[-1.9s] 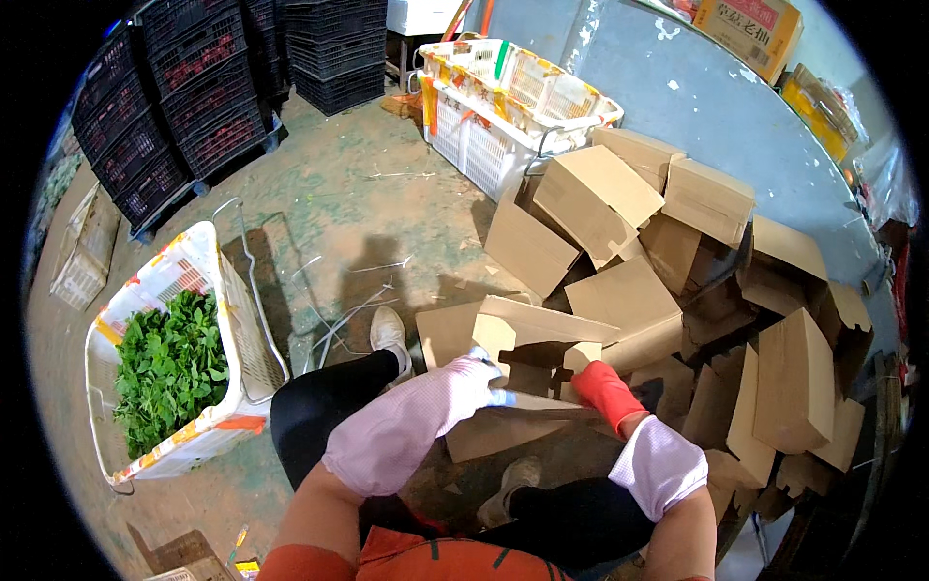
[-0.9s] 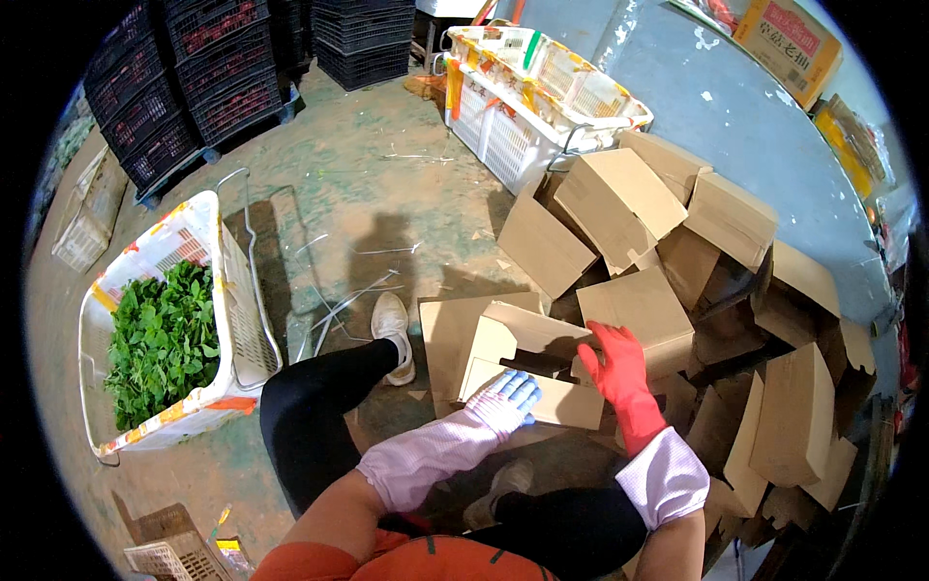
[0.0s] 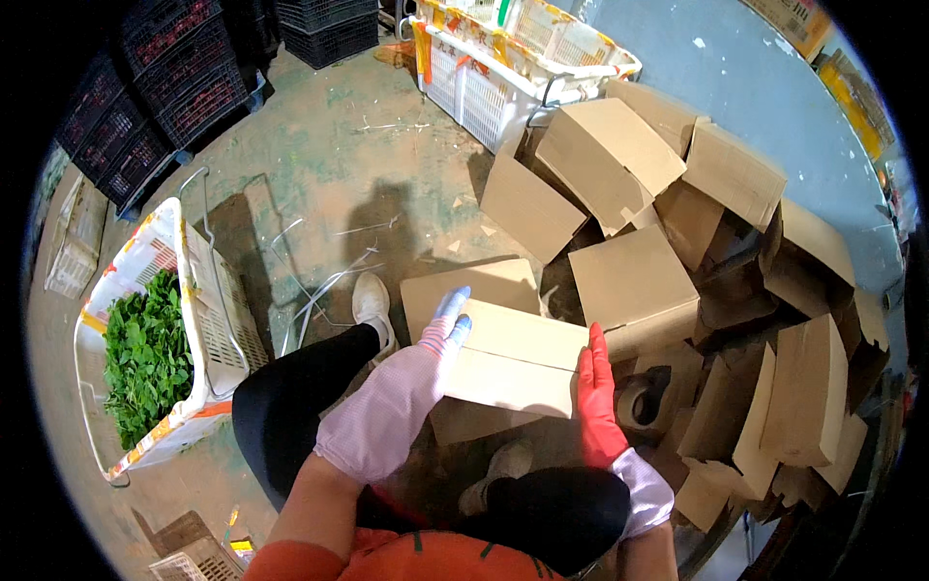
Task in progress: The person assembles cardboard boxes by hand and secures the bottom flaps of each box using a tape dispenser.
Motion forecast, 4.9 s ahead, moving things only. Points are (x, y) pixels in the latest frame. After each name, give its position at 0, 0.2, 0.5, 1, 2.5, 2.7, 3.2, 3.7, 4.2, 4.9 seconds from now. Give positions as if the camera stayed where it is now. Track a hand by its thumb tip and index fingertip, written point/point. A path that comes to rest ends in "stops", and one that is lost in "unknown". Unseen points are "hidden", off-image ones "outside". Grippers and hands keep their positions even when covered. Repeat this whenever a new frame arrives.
brown cardboard box: (515, 359) (507, 360) (522, 368) (526, 370) (505, 367) (500, 367) (479, 366) (479, 366) (500, 366) (505, 381)
dark blue tape dispenser: (646, 397) (646, 397) (646, 397) (646, 397) (593, 362) (570, 366) (568, 368) (551, 365) (555, 365) (540, 372)
left hand: (458, 327)/(458, 297) (446, 329)/(448, 298) (450, 330)/(462, 302) (464, 329)/(474, 303) (486, 303)/(487, 295) (493, 328)/(496, 303) (529, 331)/(534, 344) (424, 314)/(418, 318) (473, 347)/(470, 338) (486, 408)/(505, 322)
right hand: (587, 353)/(594, 328) (577, 355)/(582, 330) (629, 373)/(641, 391) (612, 353)/(604, 371) (629, 337)/(613, 359) (598, 340)/(592, 366) (599, 340)/(588, 368) (568, 351)/(571, 363) (572, 351)/(574, 363) (557, 360)/(556, 371)

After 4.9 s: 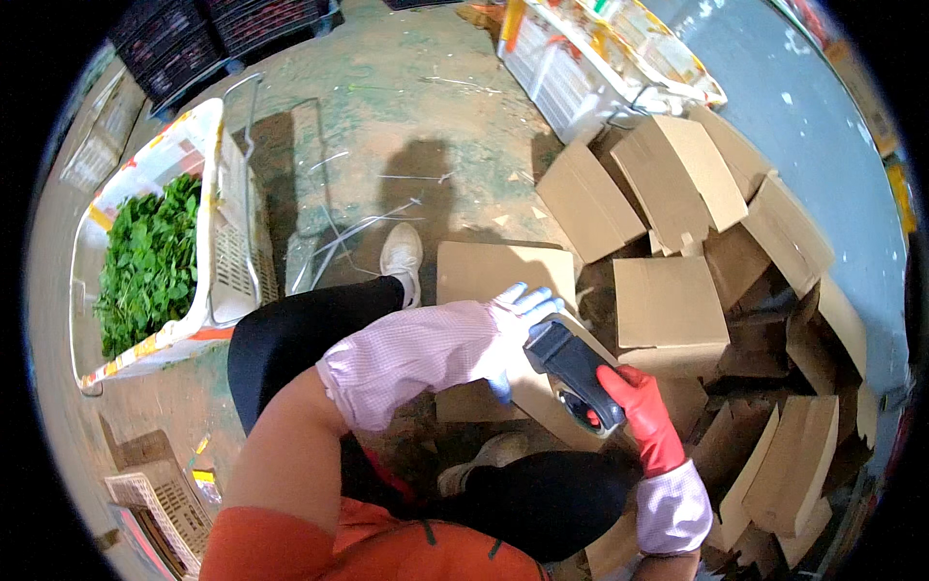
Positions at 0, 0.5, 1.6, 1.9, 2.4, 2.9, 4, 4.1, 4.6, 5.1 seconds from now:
brown cardboard box: (549, 381) (579, 383) (522, 341) (562, 356) (490, 329) (594, 354) (875, 364) stops
brown cardboard box: (493, 276) (493, 276) (493, 276) (493, 276) (493, 276) hidden (469, 322) (469, 322) (474, 316) (508, 325)
dark blue tape dispenser: (575, 378) (675, 472) (573, 420) (559, 383) (550, 389) hidden (542, 379) (538, 380) (617, 410) (674, 428)
left hand: (510, 400)/(551, 316) (495, 392)/(544, 318) (571, 437)/(567, 419) (551, 312)/(568, 269) (420, 273)/(413, 254) (424, 244)/(438, 254) (435, 360)/(434, 360) (437, 363)/(436, 364) (433, 328)/(432, 324) (544, 358)/(515, 333)
right hand: (603, 372)/(594, 382) (682, 475)/(690, 474) (588, 422)/(584, 429) (552, 390)/(560, 398) (542, 352)/(543, 339) (633, 376)/(632, 380) (534, 388)/(564, 379) (527, 389)/(557, 383) (579, 412)/(593, 422) (666, 398)/(658, 387)

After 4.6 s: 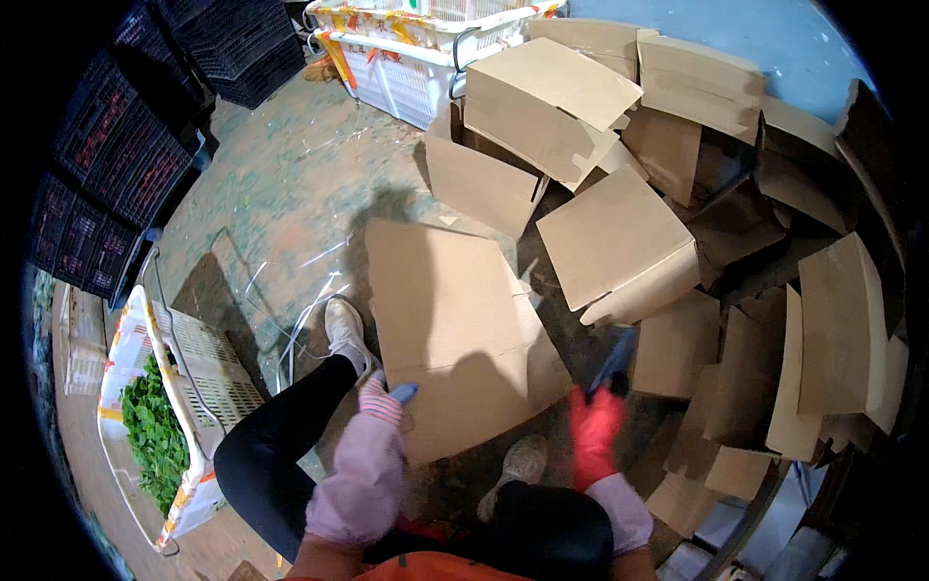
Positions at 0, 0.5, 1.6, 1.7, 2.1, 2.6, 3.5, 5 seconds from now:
brown cardboard box: (453, 337) (458, 351) (443, 404) (426, 429) (481, 386) (488, 358) (506, 366) (447, 373)
dark blue tape dispenser: (614, 369) (670, 365) stops
left hand: (399, 376)/(402, 370) (470, 371)/(442, 356) (429, 300)/(424, 290) (422, 323)/(416, 305) (397, 378)/(361, 288) (407, 370)/(391, 335) (487, 404)/(457, 356) (424, 342)/(407, 304)
right hand: (574, 389)/(596, 392) (649, 337)/(640, 327) (529, 427)/(538, 399) (528, 402)/(559, 323) (573, 349)/(594, 333) (592, 354)/(607, 353) (547, 346)/(582, 367) (552, 328)/(560, 295)

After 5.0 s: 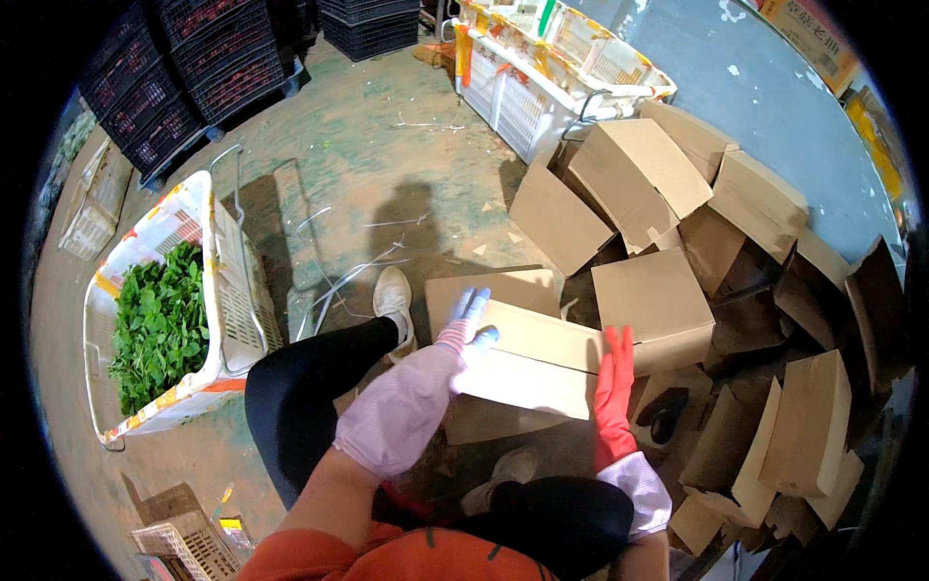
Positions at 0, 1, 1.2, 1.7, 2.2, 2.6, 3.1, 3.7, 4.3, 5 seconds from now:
brown cardboard box: (530, 360) (545, 365) (544, 363) (532, 366) (502, 364) (490, 370) (490, 370) (496, 365) (505, 376) (552, 372)
dark blue tape dispenser: (663, 415) (666, 408) (674, 409) (641, 377) (587, 379) (583, 377) (543, 370) (531, 364) (557, 357) (686, 430)
left hand: (490, 334)/(488, 297) (469, 334)/(483, 305) (484, 333)/(492, 305) (491, 339)/(510, 309) (523, 337)/(517, 325) (549, 345)/(549, 349) (461, 322)/(453, 327) (465, 330)/(466, 331) (528, 386)/(540, 314) (488, 408)/(519, 332)
right hand: (600, 355)/(612, 333) (647, 403)/(659, 425) (655, 403)/(663, 422) (694, 364)/(666, 383) (630, 356)/(615, 379) (624, 359)/(613, 381) (574, 353)/(577, 369) (563, 340)/(568, 358) (585, 339)/(588, 340) (696, 434)/(708, 427)

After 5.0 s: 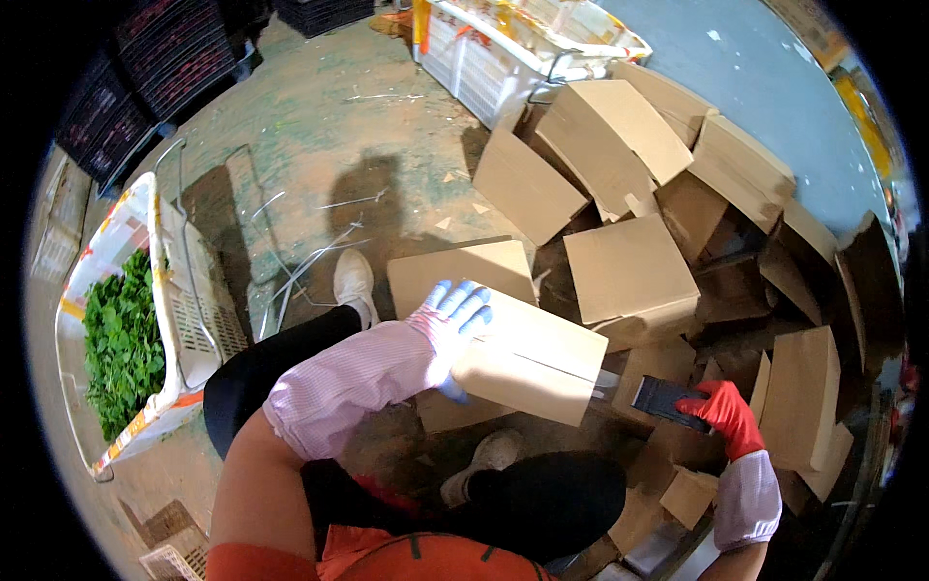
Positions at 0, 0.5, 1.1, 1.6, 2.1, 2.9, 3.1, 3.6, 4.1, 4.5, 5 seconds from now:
brown cardboard box: (525, 356) (531, 353) (495, 344) (459, 329) (407, 323) (890, 360) (863, 399) (855, 408) stops
brown cardboard box: (457, 270) (457, 270) (457, 270) (457, 270) (457, 270) (457, 270) (457, 270) (457, 270) (462, 331) (444, 328) (450, 310)
dark blue tape dispenser: (672, 402) (619, 393) (595, 421) (533, 359) (527, 373) (527, 373) (527, 373) (527, 373) (529, 369) (528, 364) (530, 391)
left hand: (459, 395)/(486, 309) (465, 396)/(503, 333) (571, 422)/(567, 392) (415, 253)/(406, 231) (362, 288)/(331, 245) (342, 252)/(339, 242) (352, 262)/(353, 252) (368, 329)/(359, 318) (423, 390)/(401, 382) (415, 363)/(411, 355) (477, 340)/(450, 312)
right hand: (682, 406)/(694, 397) (605, 375)/(623, 370) (604, 388)/(596, 402) (527, 364)/(547, 354) (480, 339)/(479, 335) (873, 440)/(869, 453) (852, 454)/(849, 456) (830, 459)/(850, 485) (505, 393)/(527, 388) (499, 385)/(520, 383) (512, 322)/(524, 307)

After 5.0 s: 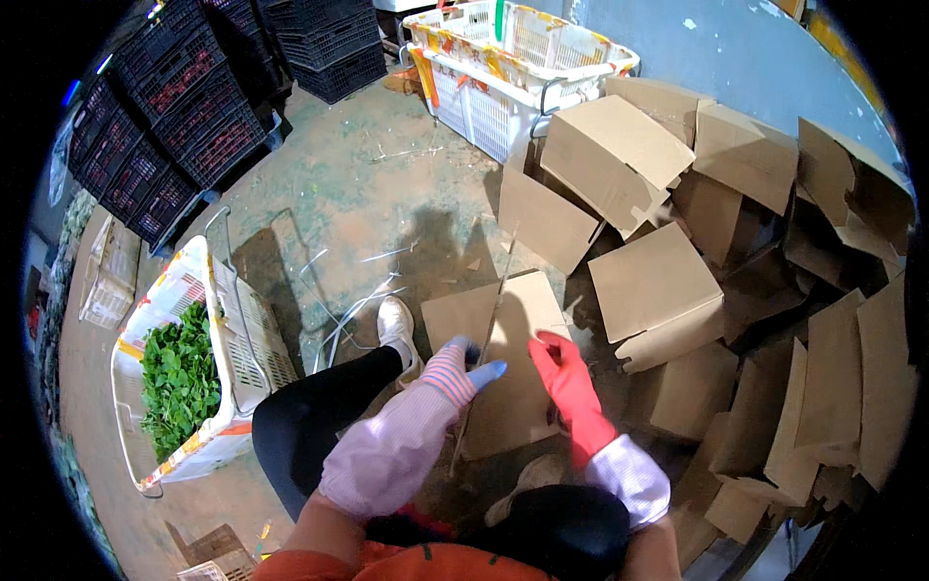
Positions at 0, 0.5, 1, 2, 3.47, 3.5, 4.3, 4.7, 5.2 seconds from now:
brown cardboard box: (486, 349) (505, 340) (523, 324) (569, 296) (530, 348) (533, 336) (521, 319) (522, 312) (527, 345)
left hand: (498, 371)/(474, 348) (507, 340)/(479, 303) (522, 343)/(505, 311) (473, 338)/(472, 343) (465, 401)/(449, 363) (463, 406)/(449, 368) (466, 369)/(444, 343) (450, 396)/(448, 383) (457, 399)/(450, 374)
right hand: (531, 352)/(545, 336) (510, 304)/(528, 294) (513, 300)/(523, 323) (588, 349)/(641, 268) (600, 363)/(615, 360) (599, 366)/(614, 362) (539, 345)/(565, 344) (545, 357)/(574, 348) (537, 379)/(599, 348)

